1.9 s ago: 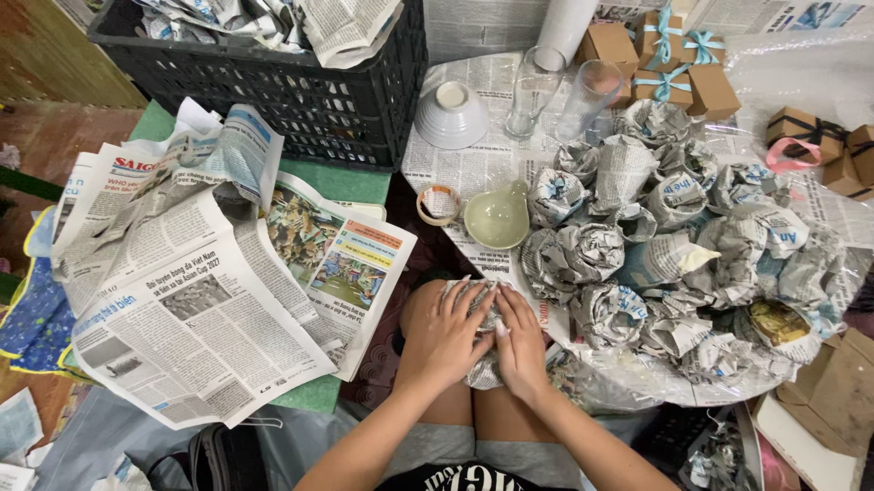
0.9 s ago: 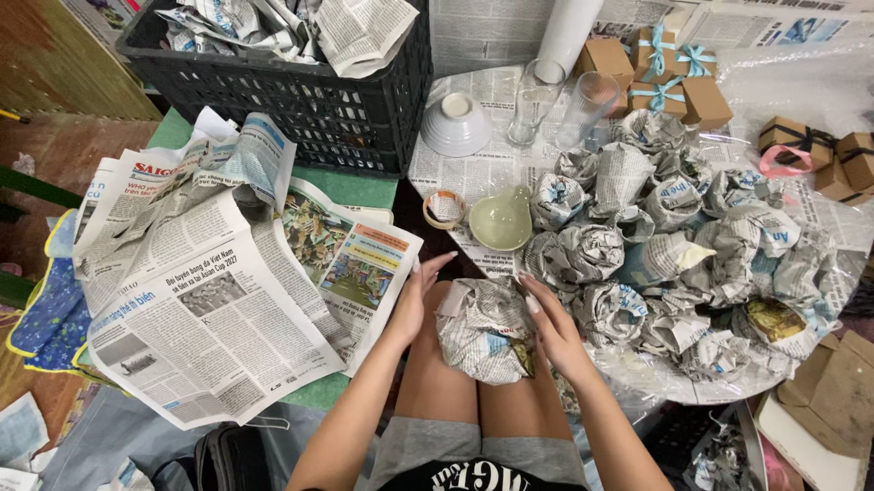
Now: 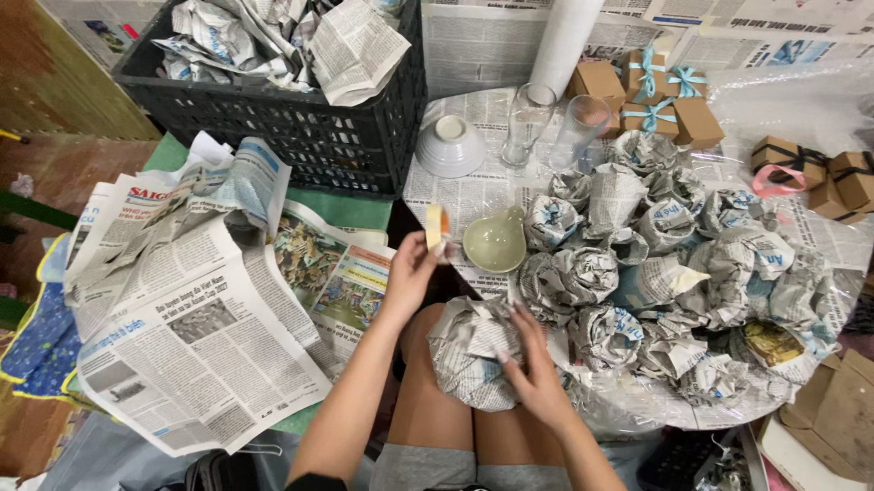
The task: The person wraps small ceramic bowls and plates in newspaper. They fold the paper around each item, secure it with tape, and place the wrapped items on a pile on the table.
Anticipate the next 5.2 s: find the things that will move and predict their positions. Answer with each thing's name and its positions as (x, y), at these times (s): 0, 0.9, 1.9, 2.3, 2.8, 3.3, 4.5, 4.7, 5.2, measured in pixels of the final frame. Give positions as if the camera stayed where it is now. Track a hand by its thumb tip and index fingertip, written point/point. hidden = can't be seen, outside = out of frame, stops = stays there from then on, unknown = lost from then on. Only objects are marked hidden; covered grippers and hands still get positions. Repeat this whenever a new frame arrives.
newspaper-wrapped bowl: (477, 353) (508, 368) (508, 368) (508, 368) (508, 368) (508, 368) (482, 352) (483, 359) (490, 363)
roll of masking tape: (437, 229) (525, 339) (517, 320) (529, 325) (511, 318) (469, 280) (442, 214) stops
strip of masking tape: hidden hidden (591, 381) (610, 374) (573, 368) (502, 307) hidden hidden (543, 306)
left hand: (440, 246)/(441, 238) (538, 373)/(520, 349) (534, 370)/(567, 364) (540, 383)/(576, 375) (526, 360)/(554, 353) (526, 298)/(529, 274) (452, 294)/(473, 292) (465, 342)/(487, 310) (485, 376)/(485, 349)
right hand: (503, 356)/(511, 311) (576, 334)/(578, 328) (617, 390)/(627, 384) (587, 386)/(636, 358) (581, 374)/(578, 348) (545, 325)/(541, 309) (502, 377)/(515, 342) (493, 379)/(505, 345) (542, 327)/(551, 304)

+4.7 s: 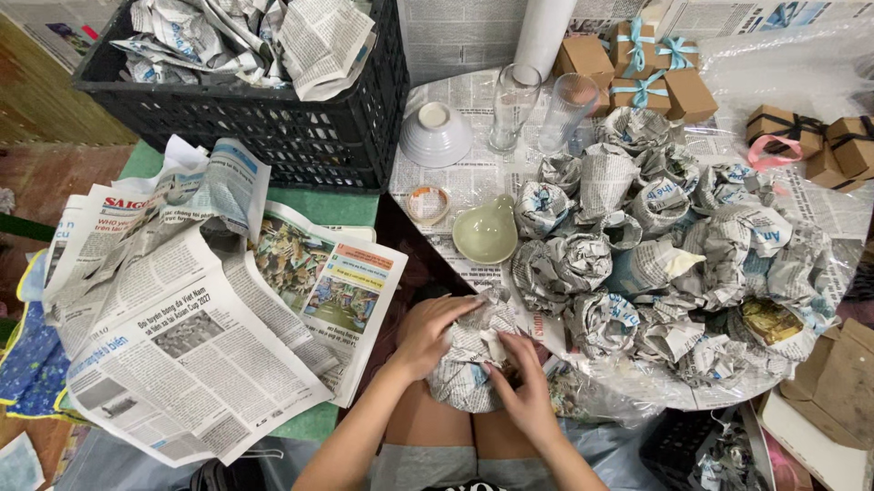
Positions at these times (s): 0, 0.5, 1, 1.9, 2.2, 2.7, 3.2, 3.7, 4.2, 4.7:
strip of masking tape: hidden (536, 292) (502, 307) (517, 326) (496, 337) (512, 346) (493, 341) stops
left hand: (456, 338)/(478, 302) (480, 368)/(479, 340) (478, 363)/(477, 318) (470, 362)/(480, 332) (473, 361)/(480, 332) (473, 361)/(480, 322) (471, 373)/(478, 328) (496, 370)/(481, 337) (476, 360)/(482, 333) (471, 356)/(479, 326)
right hand: (488, 371)/(498, 336) (536, 314)/(545, 290) (500, 325)/(508, 294) (522, 330)/(522, 325) (498, 352)/(500, 334) (511, 357)/(514, 338) (493, 358)/(498, 334) (503, 339)/(501, 330) (493, 364)/(495, 342) (496, 363)/(496, 337)

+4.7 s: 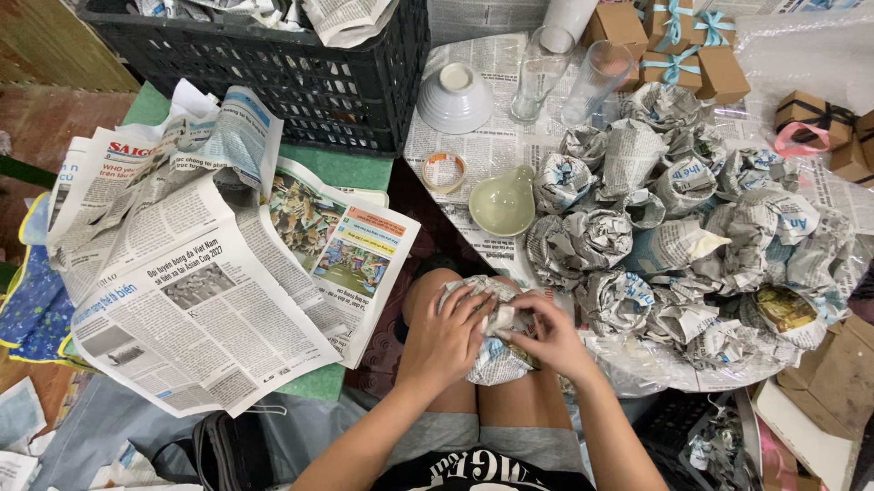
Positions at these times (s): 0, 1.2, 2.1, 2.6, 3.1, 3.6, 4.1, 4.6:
left hand: (483, 326)/(492, 296) (486, 326)/(495, 293) (503, 336)/(492, 295) (502, 333)/(491, 296) (499, 333)/(486, 307) (496, 332)/(486, 293) (491, 330)/(487, 293) (485, 332)/(485, 292)
right hand: (507, 334)/(509, 308) (504, 339)/(508, 312) (505, 342)/(506, 308) (502, 316)/(505, 304) (502, 311)/(502, 300) (497, 305)/(509, 286) (493, 340)/(496, 302) (489, 391)/(492, 307)

